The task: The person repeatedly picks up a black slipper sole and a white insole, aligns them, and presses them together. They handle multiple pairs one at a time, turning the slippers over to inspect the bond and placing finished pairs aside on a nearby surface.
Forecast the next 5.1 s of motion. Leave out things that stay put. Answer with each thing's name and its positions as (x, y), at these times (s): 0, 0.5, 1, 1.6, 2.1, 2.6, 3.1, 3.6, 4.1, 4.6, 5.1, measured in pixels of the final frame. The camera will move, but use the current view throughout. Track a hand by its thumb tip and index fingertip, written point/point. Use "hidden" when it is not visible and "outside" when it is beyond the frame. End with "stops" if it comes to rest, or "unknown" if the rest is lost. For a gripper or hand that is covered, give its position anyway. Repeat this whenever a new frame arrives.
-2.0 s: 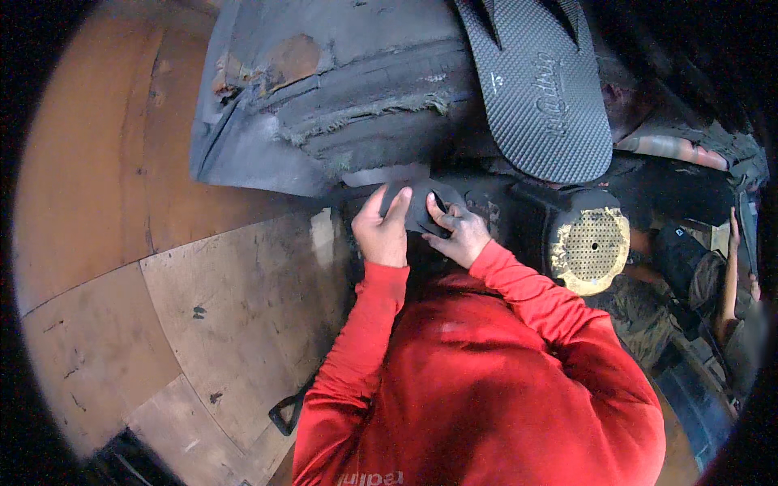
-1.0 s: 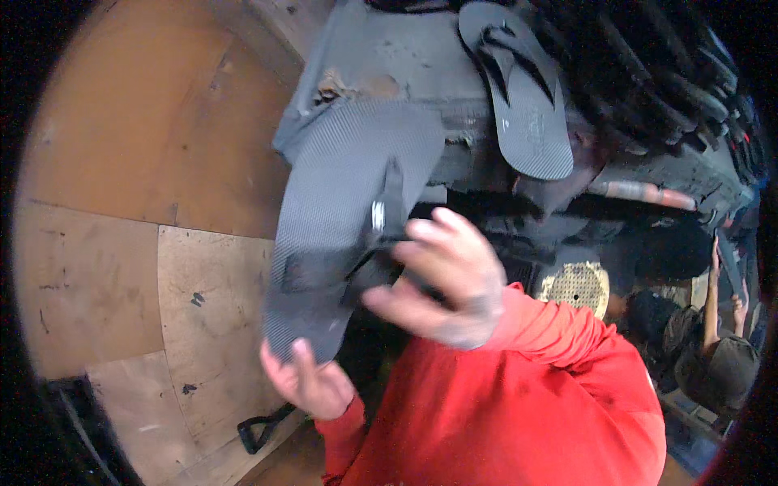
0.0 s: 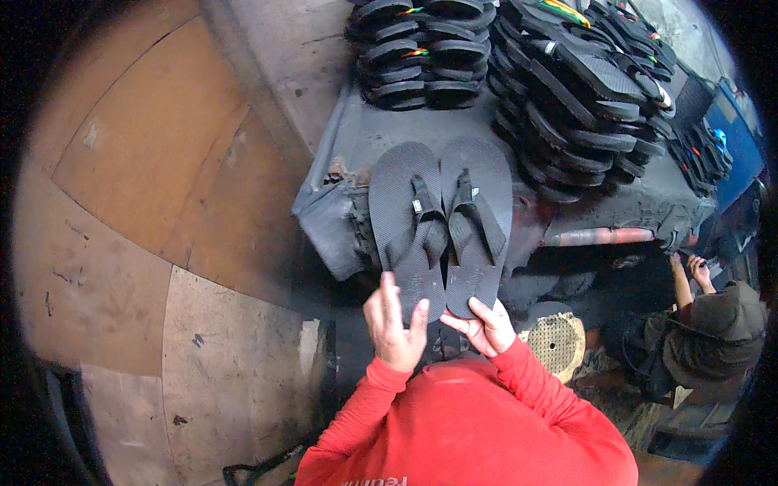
black flip-flop: (408, 228) (408, 232) (567, 346) (548, 350) (547, 345) (545, 347) (536, 347) (536, 334) stops
black flip-flop: (475, 225) (480, 250) (573, 361) (558, 344) (561, 342) (564, 335) stops
black slide sandal with white stripe: (596, 67) (596, 67) (596, 67) (596, 67) (596, 67) (596, 67) (596, 67) (596, 67) (607, 80) (432, 332) (404, 305)
left hand: (429, 302)/(394, 272) (465, 262)/(444, 263) (540, 359)/(529, 359) (473, 349)/(475, 344) (429, 352)/(432, 350) (425, 355)/(427, 352) (414, 355)/(417, 352) (468, 296)/(471, 284) (576, 77)/(570, 90) (401, 319)/(405, 303) (405, 285)/(397, 279)
right hand: (474, 300)/(461, 281) (479, 323)/(474, 301) (546, 395)/(546, 398) (549, 373)/(547, 383) (533, 380)/(533, 382) (532, 378)/(530, 381) (541, 375)/(537, 389) (558, 383)/(554, 391) (540, 290)/(554, 262) (454, 348)/(438, 295) (400, 330)/(401, 285)

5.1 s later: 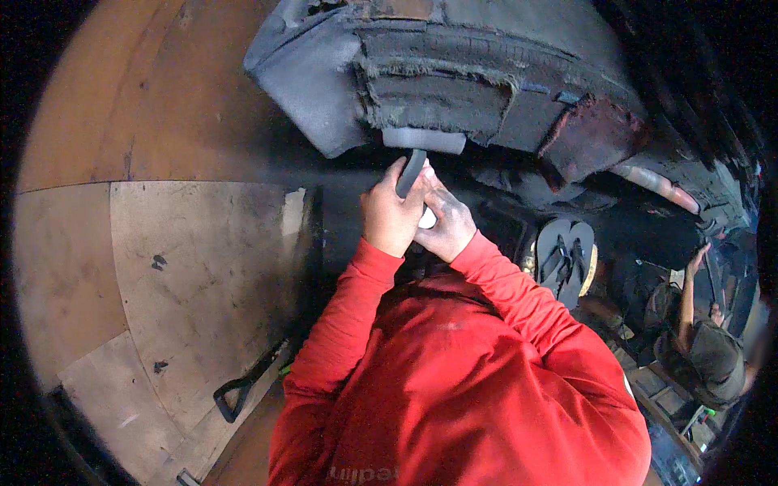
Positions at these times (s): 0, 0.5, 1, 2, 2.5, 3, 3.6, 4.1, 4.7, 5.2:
black slide sandal with white stripe: (416, 194) (413, 200) (426, 191) (420, 194) (414, 211) (401, 207) (420, 203) (403, 221) (395, 209) (418, 200)
left hand: (425, 174)/(413, 161) (422, 176)/(408, 172) (427, 180)/(419, 166) (429, 175)/(419, 168) (404, 235)/(389, 207) (426, 201)/(401, 167) (427, 188)/(413, 168) (402, 248)/(381, 212) (417, 217)/(390, 177) (406, 198)/(397, 182)
right hand: (408, 229)/(417, 170) (405, 237)/(408, 185) (427, 225)/(422, 180) (431, 222)/(423, 184) (456, 199)/(430, 181) (419, 173)/(404, 166) (440, 182)/(419, 190) (426, 178)/(427, 160) (410, 176)/(392, 171) (443, 174)/(434, 179)

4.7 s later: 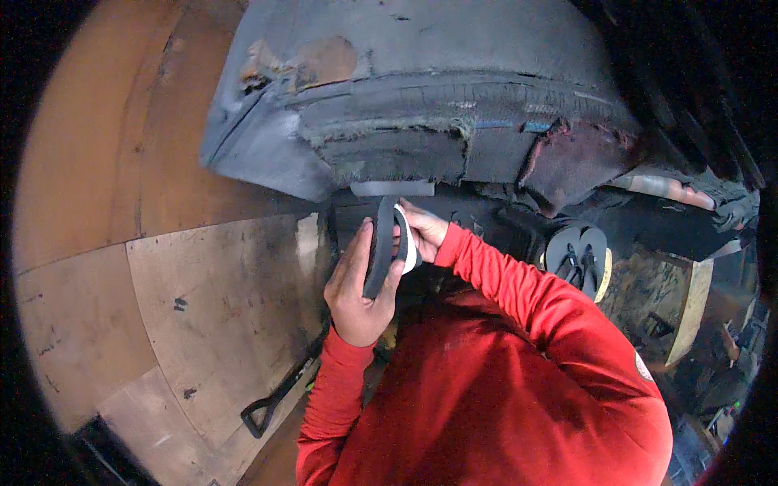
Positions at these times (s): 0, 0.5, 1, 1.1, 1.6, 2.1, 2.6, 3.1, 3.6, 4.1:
black slide sandal with white stripe: (389, 243) (413, 230) (396, 255) (409, 228) (409, 264) (418, 264) (417, 217) (396, 243) (410, 276) (425, 222)
left hand: (396, 262)/(367, 225) (389, 239)/(382, 222) (394, 278)/(368, 238) (399, 260)/(376, 217) (412, 309)/(380, 270) (425, 221)/(424, 201) (419, 223)/(399, 201) (398, 227)/(391, 209) (414, 207)/(408, 214) (426, 242)/(405, 204)
right hand: (399, 209)/(386, 201) (431, 204)/(427, 206) (412, 217)/(434, 192) (415, 201)/(422, 184) (408, 289)/(423, 200) (420, 253)/(411, 197) (420, 245)/(412, 213) (401, 300)/(383, 250) (414, 254)/(405, 211) (434, 239)/(421, 216)

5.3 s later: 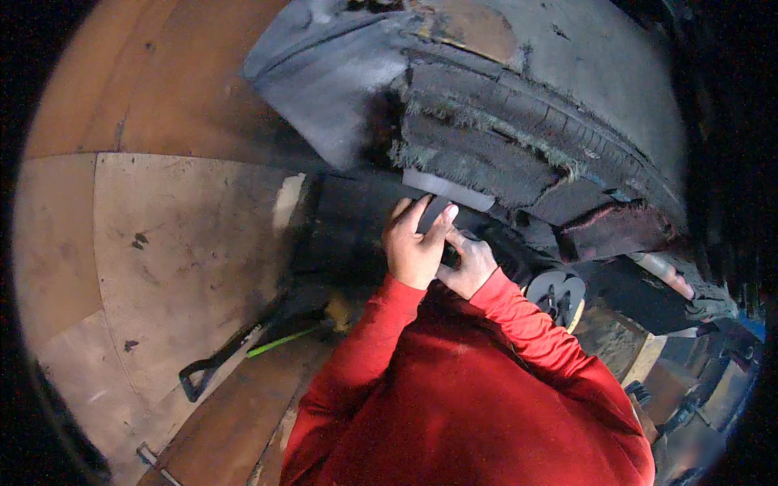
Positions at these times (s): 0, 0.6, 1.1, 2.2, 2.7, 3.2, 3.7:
black slide sandal with white stripe: (435, 222) (440, 239) (433, 214) (421, 270) (424, 263) (412, 271) (439, 231)
left hand: (451, 211)/(434, 198) (414, 260)/(402, 229) (439, 219)/(422, 200) (402, 318)/(394, 277) (415, 316)/(400, 281) (439, 241)/(428, 208) (439, 252)/(427, 207)
right hand: (431, 263)/(433, 226) (471, 228)/(467, 209) (442, 201)/(429, 197) (441, 240)/(431, 218) (433, 276)/(457, 214) (416, 275)/(432, 200) (425, 271)/(441, 217)

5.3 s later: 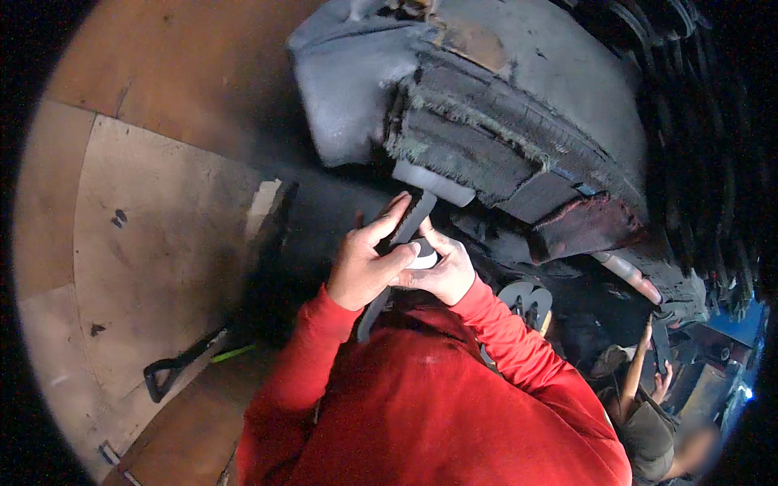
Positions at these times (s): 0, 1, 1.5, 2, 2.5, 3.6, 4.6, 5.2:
black slide sandal with white stripe: (406, 249) (425, 232) (412, 228) (428, 227) (314, 259) (389, 261) (368, 244) (402, 263)
left hand: (407, 247)/(405, 200) (415, 256)/(416, 212) (425, 210)/(409, 211) (381, 247)/(377, 228) (254, 281)/(262, 248) (355, 332)/(335, 292) (360, 286)/(340, 243) (420, 216)/(413, 212)
right hand: (397, 277)/(407, 212) (414, 269)/(422, 221) (390, 258)/(398, 224) (407, 260)/(379, 231) (305, 348)/(250, 331) (428, 224)/(408, 211) (426, 211)/(407, 201) (431, 229)/(418, 213)

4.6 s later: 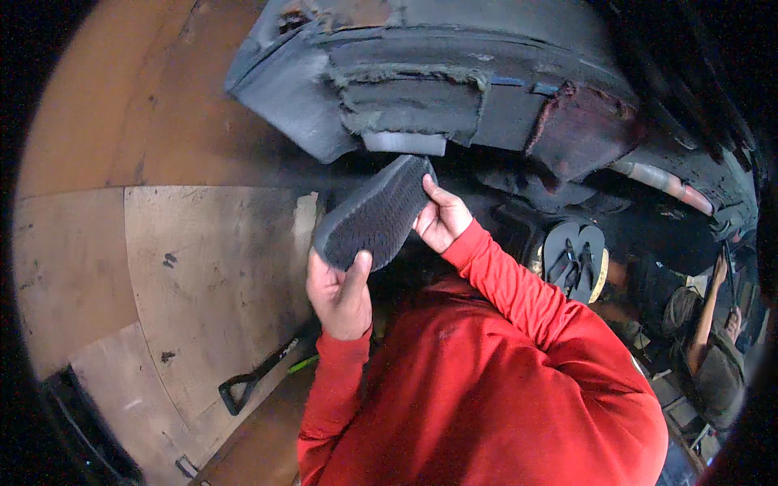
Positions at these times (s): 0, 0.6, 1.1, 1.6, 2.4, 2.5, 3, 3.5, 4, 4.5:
black slide sandal with white stripe: (374, 219) (417, 230) (430, 203) (422, 218) (404, 223) (400, 221) (411, 203) (423, 184) (376, 200) (369, 241)
left hand: (366, 257)/(339, 223) (420, 181)/(416, 180) (421, 180)/(419, 178) (362, 240)/(361, 209) (402, 191)/(393, 178) (398, 187)/(388, 175) (417, 168)/(407, 161) (380, 188)/(370, 173) (316, 229)/(304, 206) (329, 321)/(300, 307)
right hand: (428, 175)/(407, 171) (436, 190)/(420, 180) (430, 232)/(438, 186) (468, 272)/(434, 253) (398, 280)/(418, 200) (391, 279)/(413, 200) (410, 249)/(424, 188) (442, 207)/(407, 176) (394, 226)/(354, 199) (383, 277)/(338, 271)

